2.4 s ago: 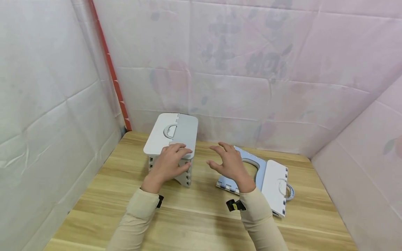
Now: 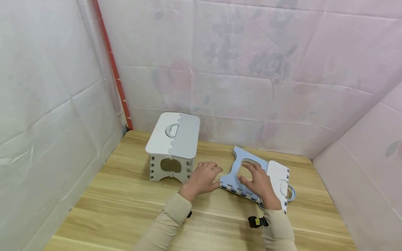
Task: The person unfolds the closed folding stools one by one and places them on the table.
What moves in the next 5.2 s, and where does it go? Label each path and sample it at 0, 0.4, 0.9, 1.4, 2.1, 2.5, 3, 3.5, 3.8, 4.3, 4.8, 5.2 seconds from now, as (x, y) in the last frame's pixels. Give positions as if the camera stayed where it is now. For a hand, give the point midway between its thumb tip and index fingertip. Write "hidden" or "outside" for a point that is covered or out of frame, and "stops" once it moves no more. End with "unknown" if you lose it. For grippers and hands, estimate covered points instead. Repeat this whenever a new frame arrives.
left hand: (227, 178) (227, 180) (228, 183) (229, 185) (233, 186) (234, 185) (233, 184) (232, 185) (232, 185) (236, 186) stops
right hand: (248, 172) (253, 177) (259, 181) (266, 182) (275, 187) (281, 190) (289, 193) (293, 197) (292, 200) unknown

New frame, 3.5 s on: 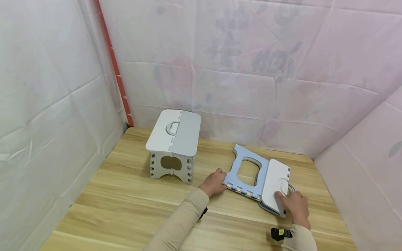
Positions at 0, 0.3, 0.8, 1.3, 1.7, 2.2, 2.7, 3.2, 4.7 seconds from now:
blue and white folding stool: (260, 179) (260, 179) (260, 179) (260, 179) (261, 177) (264, 175) (265, 173) (267, 170) (268, 165)
left hand: (232, 184) (232, 183) (236, 184) (236, 184) (237, 185) (240, 186) (242, 186) (245, 187) (245, 186)

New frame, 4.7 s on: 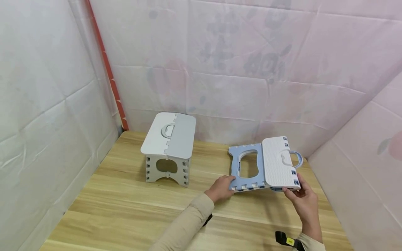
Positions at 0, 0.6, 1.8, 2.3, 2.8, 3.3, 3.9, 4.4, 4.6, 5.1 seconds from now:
blue and white folding stool: (263, 165) (263, 164) (260, 159) (255, 157) (252, 155) (250, 154) stops
right hand: (301, 184) (301, 180) (291, 170) (285, 165) (278, 161) (271, 159) (267, 158) stops

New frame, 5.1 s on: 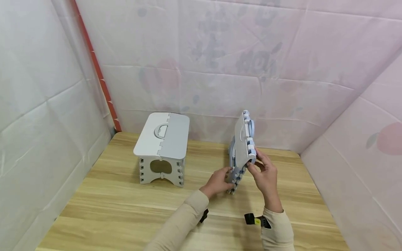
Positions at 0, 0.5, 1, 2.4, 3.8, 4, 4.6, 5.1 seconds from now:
right hand: (260, 157) (260, 157) (258, 158) (248, 173) (254, 175) (255, 175) (258, 176) (259, 176)

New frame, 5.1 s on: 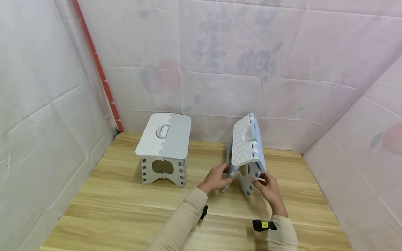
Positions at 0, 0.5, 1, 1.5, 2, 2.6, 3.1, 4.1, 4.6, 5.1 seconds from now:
left hand: (239, 175) (238, 176) (236, 176) (236, 175) (234, 175) (234, 176) (233, 174) (238, 162) (248, 164) (248, 164)
right hand: (261, 176) (263, 177) (265, 178) (267, 178) (267, 178) (268, 179) (269, 176) (275, 164) (268, 159) (266, 159)

